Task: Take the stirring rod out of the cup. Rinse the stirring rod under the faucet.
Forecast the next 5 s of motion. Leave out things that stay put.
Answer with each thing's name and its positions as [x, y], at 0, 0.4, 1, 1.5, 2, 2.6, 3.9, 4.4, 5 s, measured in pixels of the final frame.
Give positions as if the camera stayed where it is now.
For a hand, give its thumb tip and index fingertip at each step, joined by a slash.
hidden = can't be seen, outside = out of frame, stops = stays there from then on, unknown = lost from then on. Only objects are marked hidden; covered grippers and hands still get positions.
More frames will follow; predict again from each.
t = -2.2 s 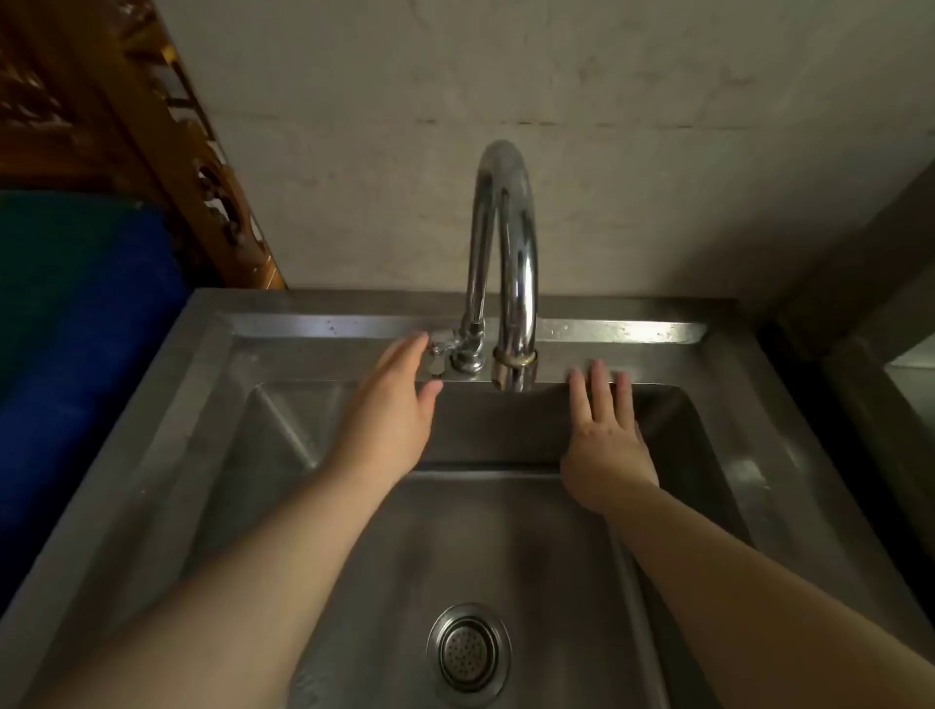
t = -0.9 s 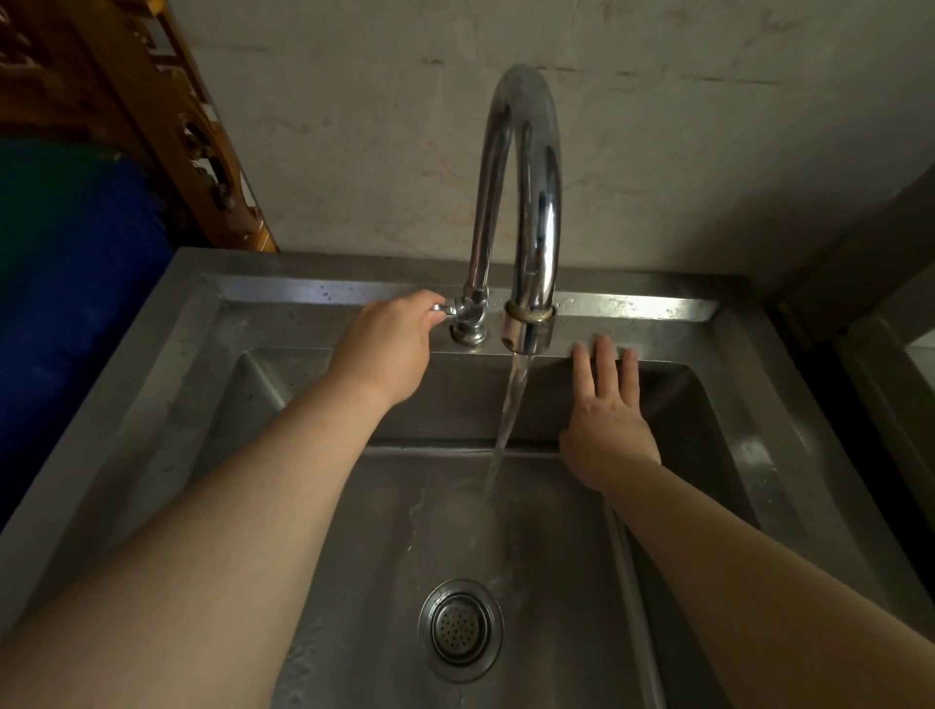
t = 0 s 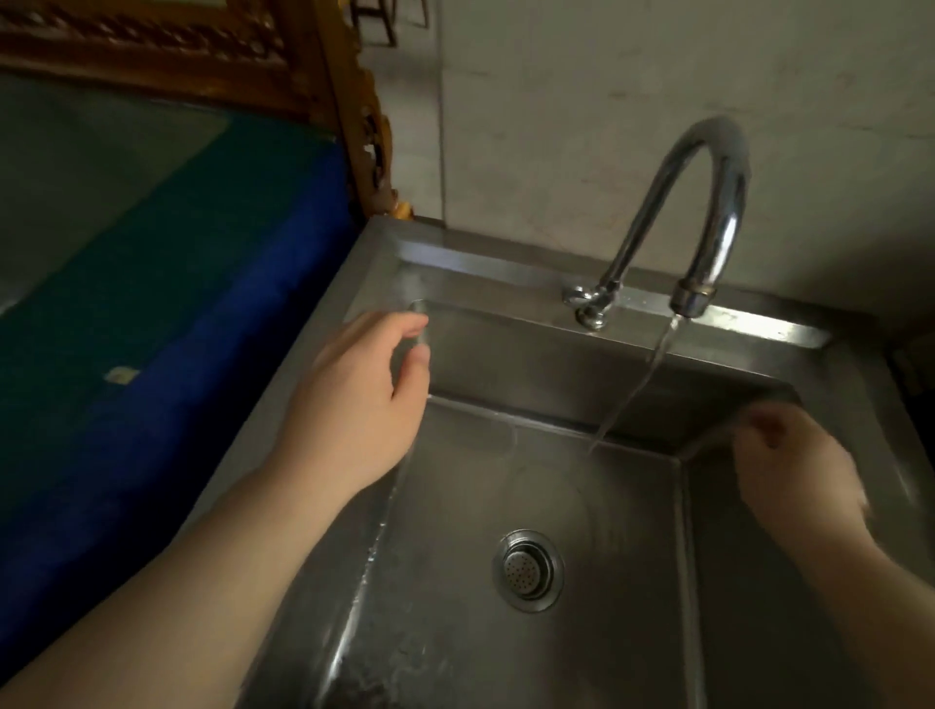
twisted metal stirring rod with fork end: hidden hidden outside outside outside outside [761, 452] [685, 397] [629, 464]
left hand: [421, 345]/[425, 319] outside outside outside outside outside [628, 371]/[644, 369] [678, 355]/[712, 366] [643, 338]/[670, 344]
right hand: [745, 438]/[740, 414] [313, 528]/[305, 477] outside outside outside outside [817, 486]/[815, 481] [634, 397]/[615, 402] [626, 358]/[593, 383]

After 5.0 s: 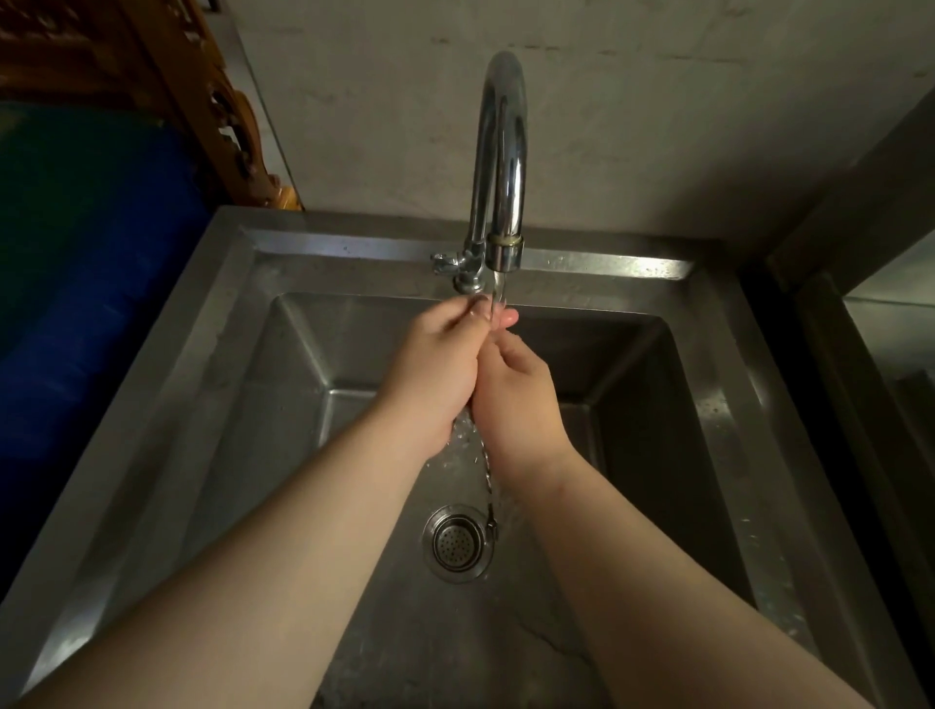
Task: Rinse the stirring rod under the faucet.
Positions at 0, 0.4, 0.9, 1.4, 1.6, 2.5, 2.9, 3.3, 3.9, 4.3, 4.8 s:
twisted metal stirring rod with fork end: [484, 431] [487, 438] [470, 367] [450, 340] [437, 359] [440, 373] [542, 489] [521, 508] [518, 523] [515, 518] [504, 507]
left hand: [486, 300]/[513, 302] [472, 325]/[481, 295] [409, 277]/[426, 277] [349, 335]/[368, 328] [341, 375]/[352, 363] [353, 447]/[334, 438] [299, 463]/[255, 415] [306, 464]/[255, 423] [312, 455]/[257, 419] [309, 456]/[255, 421] [198, 411]/[185, 374]
right hand: [473, 323]/[443, 354] [475, 342]/[446, 345] [480, 380]/[477, 410] [484, 330]/[493, 347] [500, 333]/[504, 341] [514, 320]/[508, 329] [557, 495]/[554, 494] [547, 543]/[530, 556] [524, 585]/[518, 593] [521, 590]/[517, 595] [390, 561]/[377, 564]

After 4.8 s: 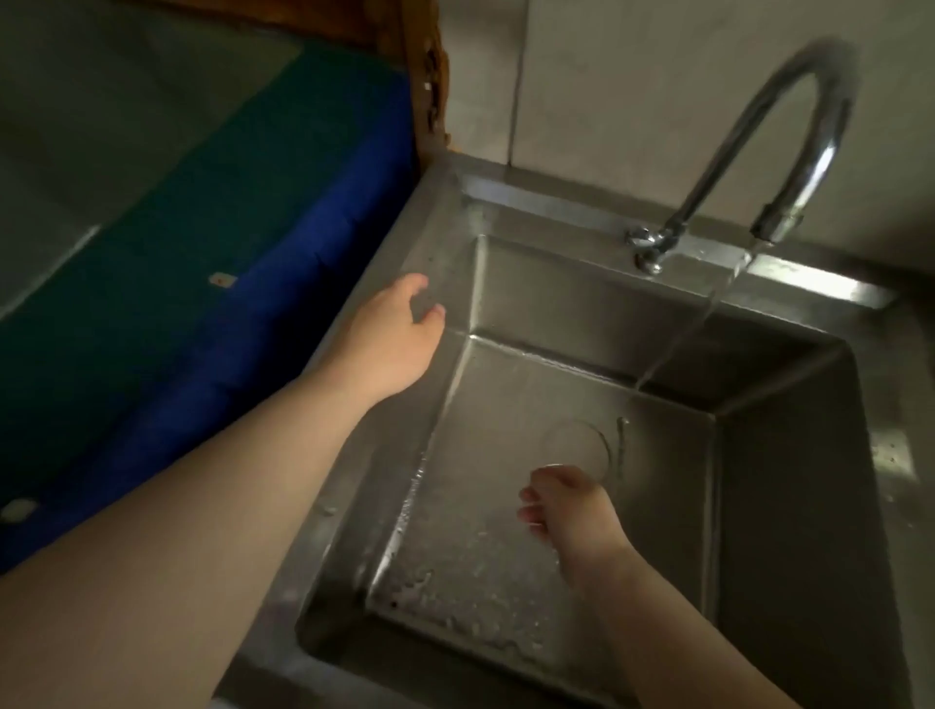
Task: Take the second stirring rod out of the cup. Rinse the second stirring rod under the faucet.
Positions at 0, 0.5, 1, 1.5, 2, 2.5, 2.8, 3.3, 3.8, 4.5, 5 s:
twisted metal stirring rod with fork end: hidden outside outside outside outside [324, 355] [644, 361] [814, 396] [780, 413] [738, 392] [721, 341]
left hand: [440, 306]/[424, 277] outside outside outside outside [210, 434]/[193, 373] [484, 379]/[484, 328] [676, 349]/[688, 333] [698, 309]/[720, 316] [730, 297]/[743, 303] [688, 284]/[703, 280]
right hand: [538, 479]/[526, 478] [157, 513]/[115, 510] outside outside [63, 459]/[31, 440] [471, 339]/[441, 340] [713, 380]/[697, 363] [834, 442]/[822, 424] [729, 459]/[744, 463] [709, 312]/[674, 339] [689, 295]/[669, 354]

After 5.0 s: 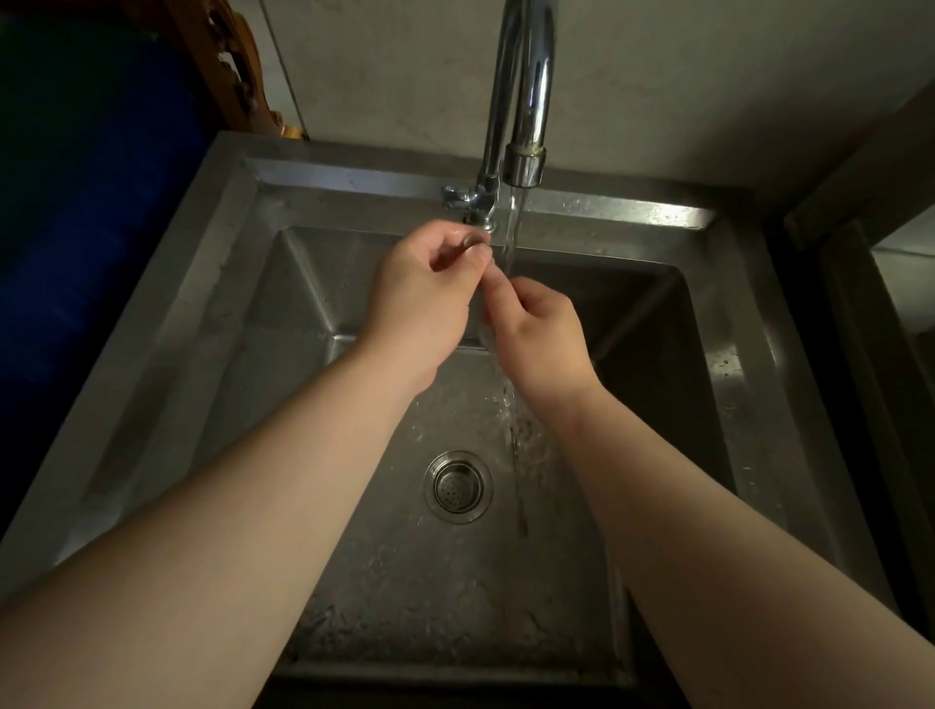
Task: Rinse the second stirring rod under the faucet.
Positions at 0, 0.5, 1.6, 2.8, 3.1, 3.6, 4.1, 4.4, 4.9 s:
twisted metal stirring rod with fork end: [497, 314] [509, 321] [462, 324] [472, 394] [493, 425] [498, 459] [497, 458] [495, 456] [487, 465]
left hand: [483, 249]/[493, 242] [397, 300]/[408, 290] [388, 359]/[396, 364] [377, 357]/[372, 322] [288, 379]/[272, 331] [292, 375]/[282, 329] [295, 377]/[286, 329] [304, 380]/[302, 328] [307, 381]/[317, 336]
right hand: [484, 262]/[489, 328] [484, 306]/[479, 320] [513, 295]/[516, 273] [508, 404]/[509, 415] [523, 467]/[513, 481] [509, 506]/[504, 499] [503, 501]/[503, 498] [497, 491]/[499, 497] [490, 300]/[491, 282]

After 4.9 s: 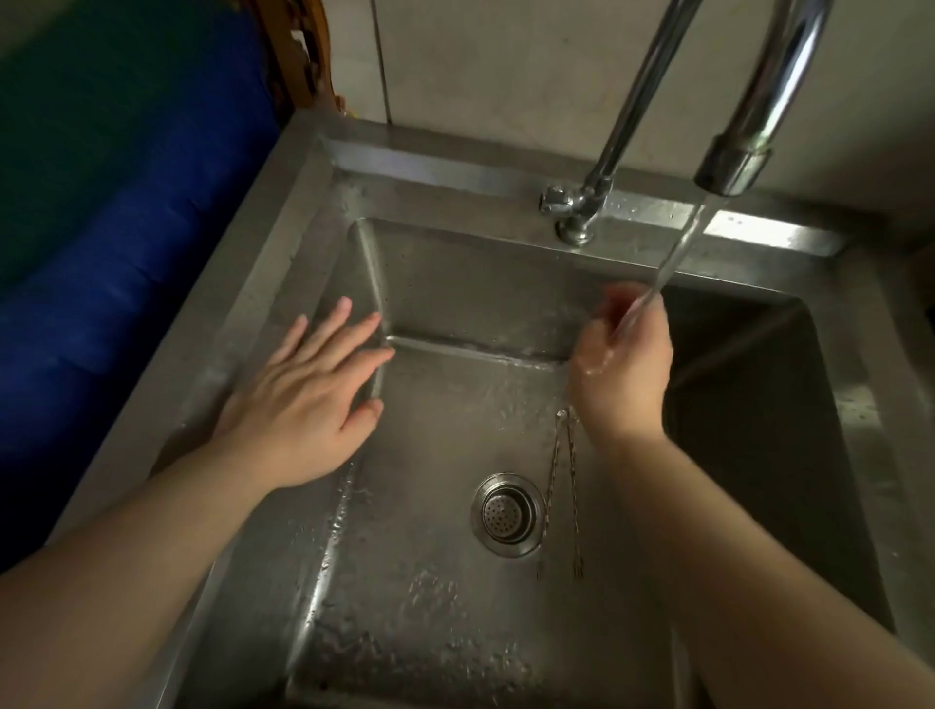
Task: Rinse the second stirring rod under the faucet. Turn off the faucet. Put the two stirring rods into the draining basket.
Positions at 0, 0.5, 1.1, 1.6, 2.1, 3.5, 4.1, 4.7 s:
twisted metal stirring rod with fork end: [574, 494] [574, 494] [574, 494] [574, 494] [574, 494] [621, 471] hidden hidden
twisted metal stirring rod with fork end: [549, 494] [549, 494] [549, 494] [549, 494] [549, 494] [545, 461] hidden hidden
left hand: [380, 397]/[389, 344] [380, 398]/[388, 345] [381, 397]/[390, 346] [382, 399]/[390, 347] [506, 464]/[499, 445] [532, 510]/[532, 515] unknown
right hand: [595, 322]/[599, 301] [562, 275]/[551, 176] [545, 321]/[535, 226] [566, 379]/[574, 313] [606, 505]/[599, 507] [604, 530]/[608, 534] unknown

